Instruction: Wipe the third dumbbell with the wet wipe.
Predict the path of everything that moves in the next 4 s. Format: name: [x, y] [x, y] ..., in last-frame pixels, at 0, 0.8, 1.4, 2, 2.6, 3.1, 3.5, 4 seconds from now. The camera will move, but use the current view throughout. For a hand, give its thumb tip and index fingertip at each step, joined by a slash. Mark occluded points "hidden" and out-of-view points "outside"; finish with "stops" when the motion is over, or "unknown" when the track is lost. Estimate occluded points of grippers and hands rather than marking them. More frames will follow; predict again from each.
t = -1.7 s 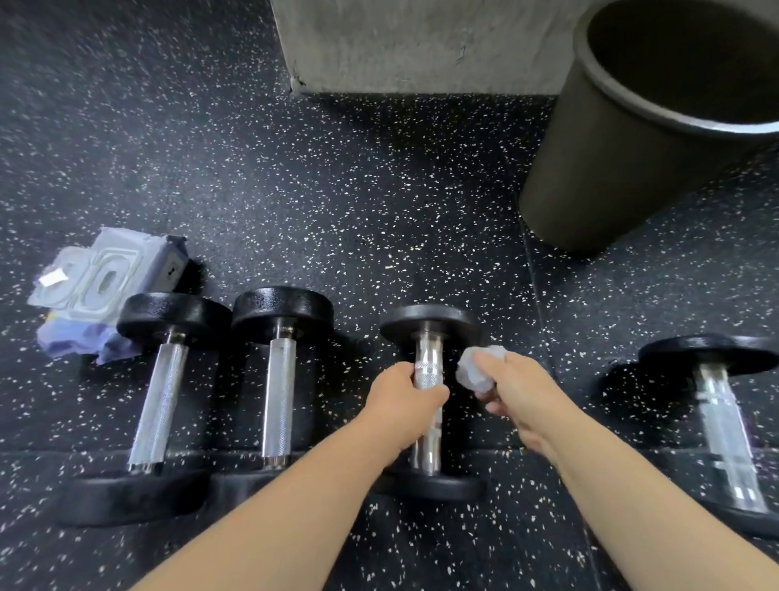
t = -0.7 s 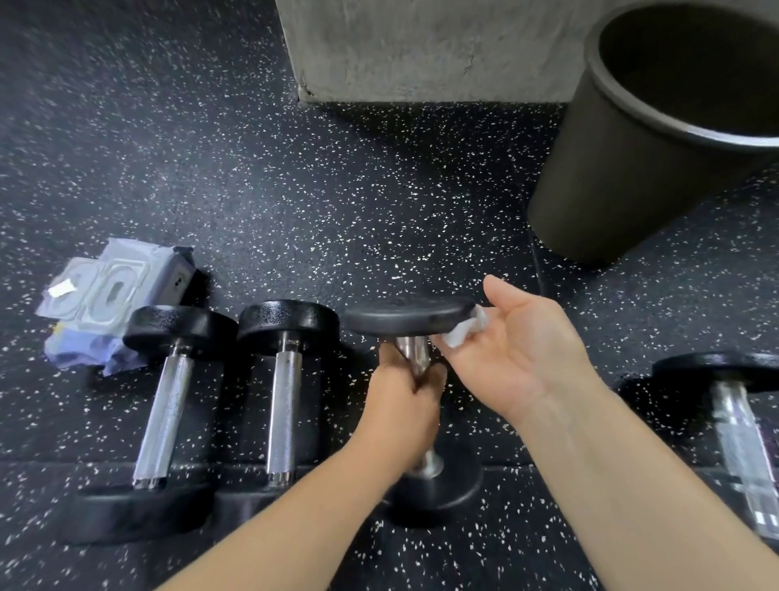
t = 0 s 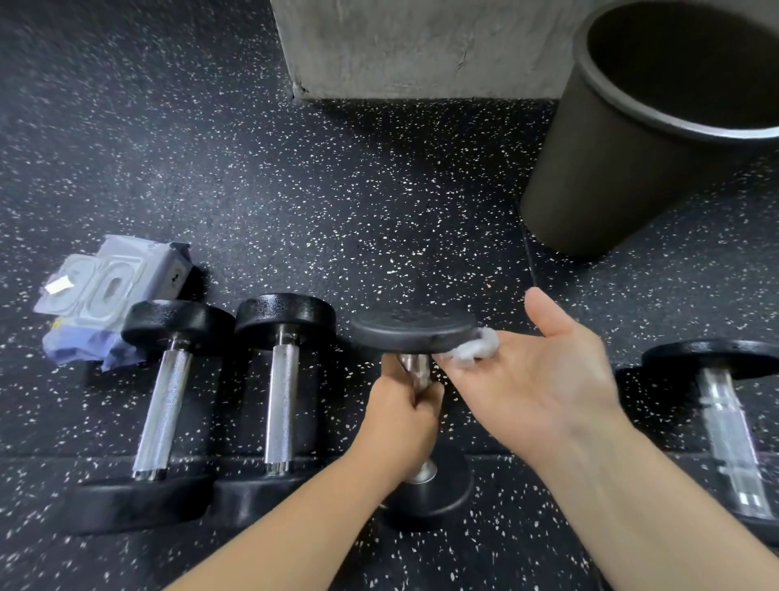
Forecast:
small black dumbbell with chrome handle: [419, 400] [422, 400] [438, 411] [437, 419] [411, 417] [411, 402] [445, 415] [434, 421]
white wet wipe: [475, 347] [448, 305] [485, 323] [494, 330] [486, 358] [460, 321] [477, 318] [463, 321]
left hand: [431, 384]/[422, 362] [445, 391]/[428, 364] [476, 396]/[457, 402] [458, 427]/[451, 413] [426, 414]/[419, 403] [435, 404]/[428, 401] [468, 412]/[464, 419] [460, 420]/[455, 430]
right hand: [516, 293]/[441, 318] [504, 284]/[431, 303] [541, 293]/[462, 319] [539, 300]/[468, 319] [531, 303]/[443, 324] [517, 290]/[444, 319] [529, 290]/[467, 313] [516, 298]/[447, 322]

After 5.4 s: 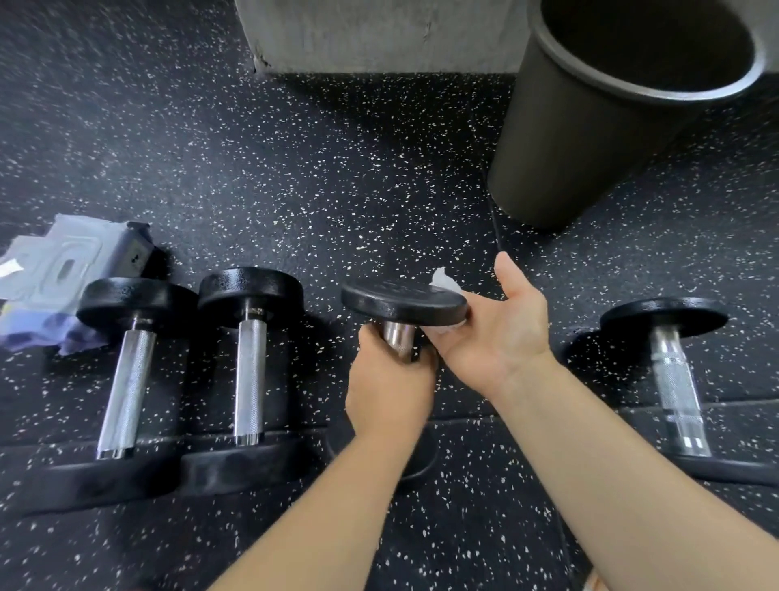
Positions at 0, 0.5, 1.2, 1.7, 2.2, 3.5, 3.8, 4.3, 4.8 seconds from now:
small black dumbbell with chrome handle: [396, 366] [417, 369] [407, 373] [404, 370] [398, 372] [416, 372] [430, 373] [439, 383] [426, 377]
white wet wipe: [446, 286] [442, 273] [495, 295] [471, 303] [406, 298] [393, 302] [397, 305] [428, 286] [512, 327]
left hand: [428, 340]/[403, 341] [457, 362]/[440, 368] [440, 370]/[432, 373] [432, 367]/[425, 368] [427, 356]/[428, 364] [442, 365]/[444, 371] [450, 375]/[443, 370] [456, 394]/[437, 391] [445, 382]/[430, 379]
right hand: [493, 250]/[424, 278] [509, 245]/[430, 275] [521, 278]/[484, 267] [481, 332]/[455, 281] [427, 297]/[409, 286] [436, 335]/[416, 330] [403, 274]/[376, 291] [439, 289]/[430, 301] [502, 344]/[479, 331]

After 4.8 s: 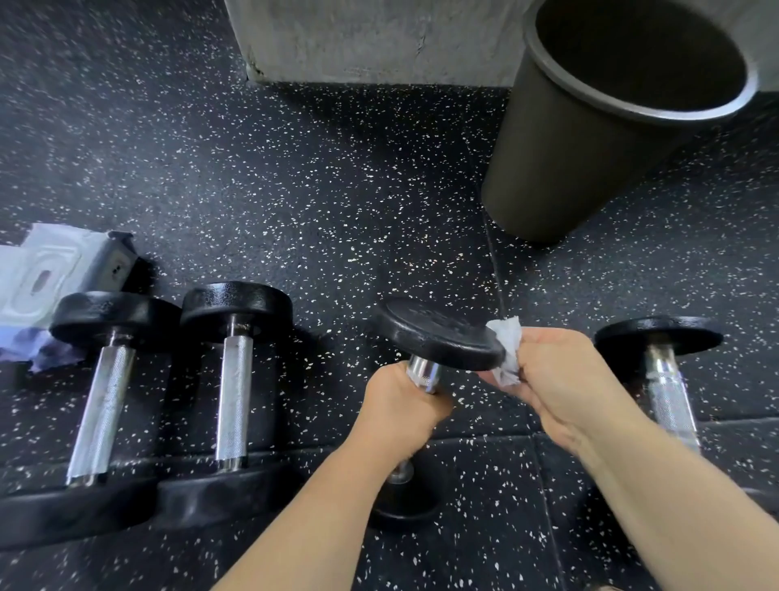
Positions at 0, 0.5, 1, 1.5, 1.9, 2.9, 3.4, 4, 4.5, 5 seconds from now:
small black dumbbell with chrome handle: [417, 398] [405, 389] [400, 384] [400, 384] [405, 389] [401, 400] [403, 401] [406, 406] [404, 405] [404, 397]
white wet wipe: [506, 347] [474, 321] [467, 301] [458, 295] [470, 310] [429, 313] [402, 295] [359, 331] [437, 327] [435, 298]
left hand: [438, 403]/[422, 400] [427, 390]/[421, 389] [423, 384]/[416, 383] [423, 381]/[415, 377] [430, 386]/[421, 386] [425, 405]/[412, 404] [426, 408]/[415, 408] [428, 408]/[421, 408] [430, 409]/[417, 407] [430, 403]/[415, 395]
right hand: [496, 364]/[473, 351] [467, 352]/[442, 337] [456, 323]/[437, 305] [457, 328]/[465, 319] [457, 321]/[457, 329] [453, 327]/[415, 317] [407, 310]/[400, 328] [391, 343]/[345, 322] [448, 346]/[408, 338] [432, 312]/[415, 329]

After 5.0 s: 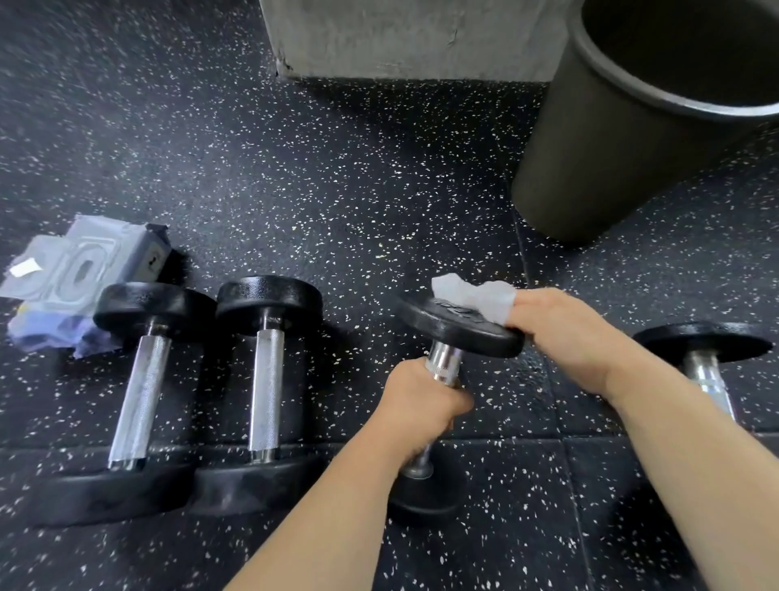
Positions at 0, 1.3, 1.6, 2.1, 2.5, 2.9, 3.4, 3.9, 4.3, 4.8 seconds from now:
small black dumbbell with chrome handle: [436, 395] [444, 411] [456, 414] [454, 412] [468, 401] [454, 380] [444, 380] [443, 381] [431, 380] [418, 379]
white wet wipe: [475, 296] [572, 331] [585, 340] [598, 357] [617, 353] [574, 369] [512, 305] [511, 304] [495, 298] [503, 304]
left hand: [462, 402]/[448, 393] [478, 397]/[466, 399] [464, 385]/[432, 382] [450, 413]/[463, 414] [486, 418]/[478, 392] [478, 364]/[468, 381] [464, 369]/[451, 383] [465, 372]/[453, 380] [457, 375]/[442, 352] [463, 353]/[449, 370]
right hand: [471, 310]/[453, 327] [582, 336]/[555, 328] [592, 342]/[569, 327] [604, 362]/[582, 348] [630, 362]/[606, 339] [591, 379]/[571, 351] [487, 326]/[486, 291] [492, 299]/[489, 283] [483, 296]/[471, 279] [478, 301]/[467, 281]

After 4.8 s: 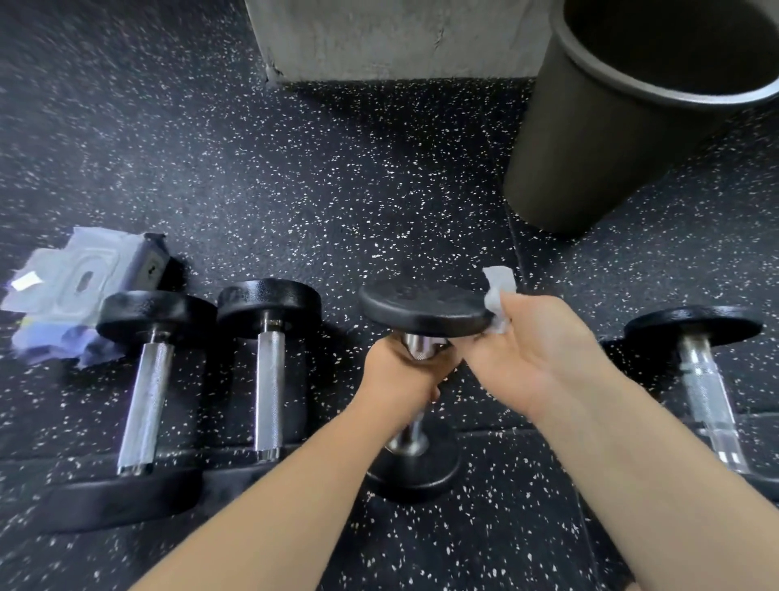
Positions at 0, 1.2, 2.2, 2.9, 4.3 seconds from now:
small black dumbbell with chrome handle: [416, 374] [412, 374] [410, 382] [405, 385] [397, 379]
white wet wipe: [497, 297] [463, 305] [461, 298] [463, 305] [453, 306]
left hand: [459, 347]/[446, 364] [434, 356]/[428, 351] [434, 371]/[426, 359] [438, 361]/[411, 345] [423, 363]/[414, 360]
right hand: [472, 295]/[460, 277] [452, 313]/[470, 296] [445, 312]/[445, 300] [443, 301]/[445, 297] [467, 320]/[437, 304]

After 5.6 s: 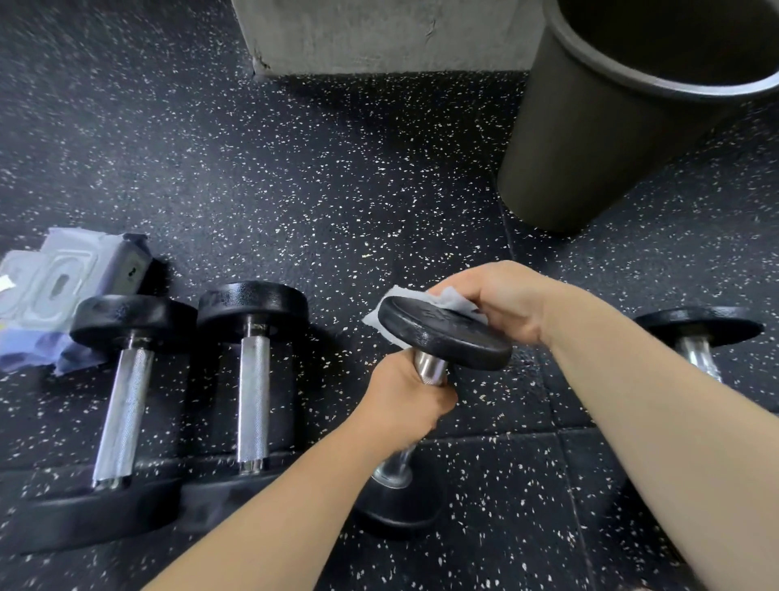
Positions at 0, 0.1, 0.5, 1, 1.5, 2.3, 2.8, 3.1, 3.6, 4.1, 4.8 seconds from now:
small black dumbbell with chrome handle: [419, 398] [419, 401] [424, 410] [418, 402] [415, 389] [409, 384] [396, 376] [393, 377] [387, 378] [384, 381] [390, 384]
white wet wipe: [420, 301] [396, 303] [386, 326] [406, 284] [381, 301] [366, 304] [443, 304] [441, 283] [427, 286] [447, 315] [440, 297]
left hand: [442, 397]/[428, 391] [440, 400]/[424, 393] [445, 413]/[421, 402] [442, 403]/[428, 391] [439, 387]/[433, 378] [433, 384]/[427, 372] [424, 375]/[413, 375] [421, 370]/[411, 373] [413, 371]/[407, 373] [415, 373]/[406, 368] [419, 380]/[410, 386]
right hand: [446, 311]/[420, 315] [430, 305]/[404, 308] [429, 308]/[402, 314] [436, 272]/[411, 269] [380, 297]/[371, 310] [357, 298]/[354, 313] [480, 323]/[443, 299] [466, 292]/[443, 271] [448, 313]/[431, 273] [468, 317]/[453, 286] [474, 312]/[443, 302]

